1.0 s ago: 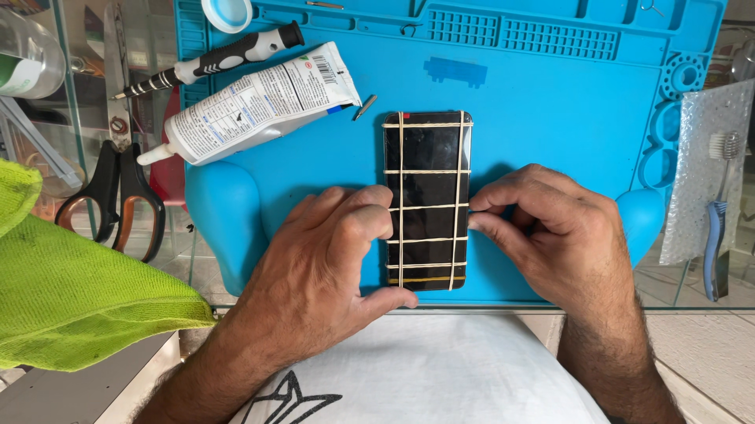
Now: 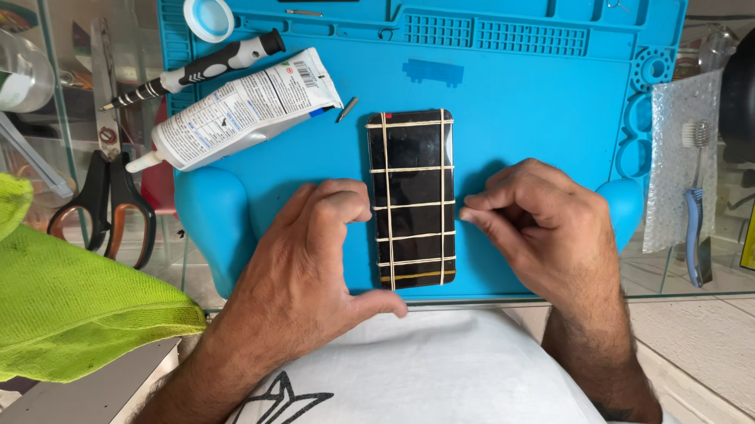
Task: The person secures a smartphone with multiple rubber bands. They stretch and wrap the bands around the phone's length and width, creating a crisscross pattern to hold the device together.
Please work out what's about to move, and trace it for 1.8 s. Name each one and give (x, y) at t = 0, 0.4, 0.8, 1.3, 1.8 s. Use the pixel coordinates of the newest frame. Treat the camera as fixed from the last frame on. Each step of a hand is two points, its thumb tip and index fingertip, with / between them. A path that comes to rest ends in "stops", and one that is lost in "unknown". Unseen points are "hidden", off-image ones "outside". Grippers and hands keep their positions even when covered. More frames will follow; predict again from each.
left hand: (406, 322)/(361, 214) (386, 251)/(350, 186) (398, 318)/(373, 175) (397, 308)/(370, 191) (398, 268)/(358, 171)
right hand: (461, 214)/(481, 211) (484, 213)/(489, 199) (453, 209)/(460, 175) stops

